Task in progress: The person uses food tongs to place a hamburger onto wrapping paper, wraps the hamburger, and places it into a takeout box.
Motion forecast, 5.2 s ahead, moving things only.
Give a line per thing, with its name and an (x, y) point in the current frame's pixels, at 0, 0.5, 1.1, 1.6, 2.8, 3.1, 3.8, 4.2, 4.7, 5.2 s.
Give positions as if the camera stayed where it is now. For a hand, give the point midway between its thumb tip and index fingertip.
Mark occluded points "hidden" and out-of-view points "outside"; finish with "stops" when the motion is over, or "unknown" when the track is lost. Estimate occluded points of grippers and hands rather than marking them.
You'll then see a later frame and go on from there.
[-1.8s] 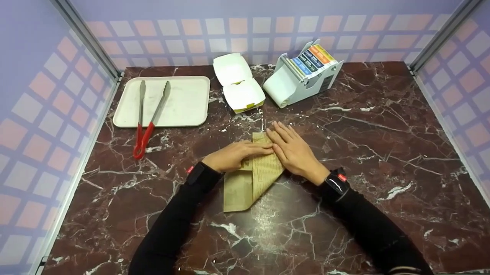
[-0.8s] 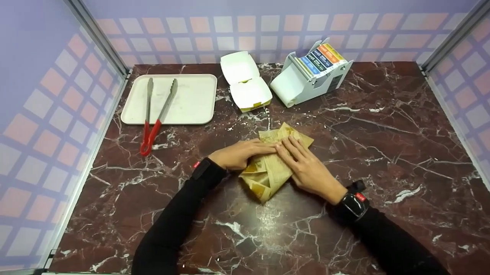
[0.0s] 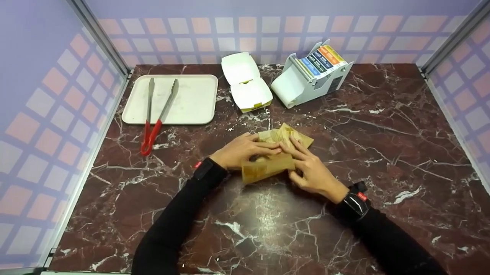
hamburger in brown wrapping paper: (274, 155) (281, 149) (296, 145) (299, 144) (297, 144) (295, 144) (291, 145) (288, 145) stops
left hand: (269, 154) (265, 148) (277, 131) (277, 135) (286, 134) (283, 131) (281, 133) (283, 136) (285, 139) (283, 145)
right hand: (280, 163) (288, 155) (298, 148) (304, 132) (304, 127) (286, 137) (285, 137) (282, 139) (282, 142) (284, 143)

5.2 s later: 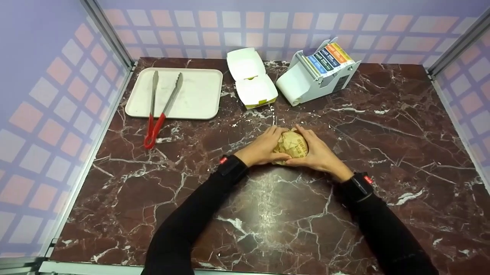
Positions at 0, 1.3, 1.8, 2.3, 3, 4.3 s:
right hand: (288, 141) (285, 139) (285, 139) (296, 95) (293, 91) (289, 95)

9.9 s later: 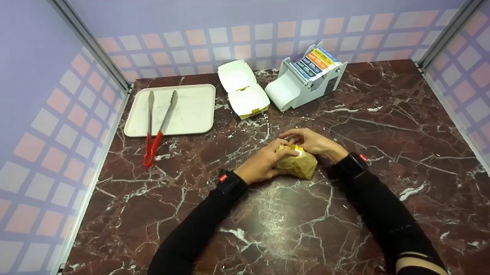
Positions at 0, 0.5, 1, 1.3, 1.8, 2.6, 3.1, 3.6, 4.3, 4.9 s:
hamburger in brown wrapping paper: (297, 163) (297, 162) (296, 161) (296, 162) (292, 154) (285, 151) (283, 152) (283, 152) (291, 157) (294, 154)
yellow and white clamshell takeout box: (243, 89) (243, 89) (243, 89) (243, 89) (243, 89) (243, 89) (243, 89) (243, 89) (242, 103) (229, 109)
left hand: (289, 161) (288, 160) (287, 158) (286, 158) (285, 149) (279, 143) (258, 122) (240, 120) (236, 114) (223, 125)
right hand: (284, 143) (285, 142) (289, 147) (287, 145) (287, 135) (287, 133) (296, 121) (285, 134) (291, 152) (295, 149)

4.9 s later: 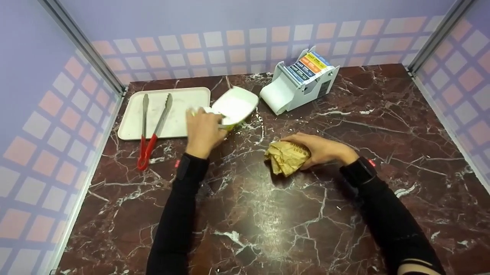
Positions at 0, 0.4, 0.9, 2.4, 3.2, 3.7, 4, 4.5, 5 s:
hamburger in brown wrapping paper: (288, 157) (299, 151) (297, 149) (265, 151) stops
yellow and white clamshell takeout box: (224, 112) (239, 137) (244, 136) (265, 134) stops
left hand: (218, 127) (206, 122) (234, 135) (250, 128) (249, 146) stops
right hand: (289, 151) (301, 146) (298, 145) (267, 146) (263, 146) (272, 143) (269, 147) (270, 148) (277, 146)

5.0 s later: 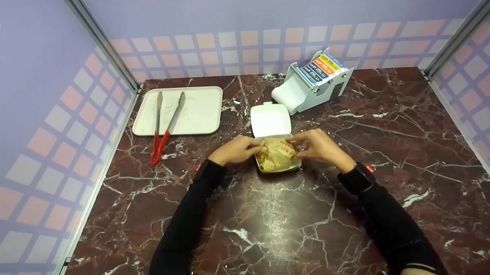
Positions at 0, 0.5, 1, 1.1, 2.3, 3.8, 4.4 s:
yellow and white clamshell takeout box: (273, 136) (273, 136) (273, 136) (273, 136) (274, 133) (275, 148) (276, 145)
left hand: (262, 147) (261, 153) (262, 151) (262, 149) (256, 133) (257, 149) (257, 148)
right hand: (288, 147) (287, 149) (288, 149) (288, 148) (290, 130) (288, 149) (288, 145)

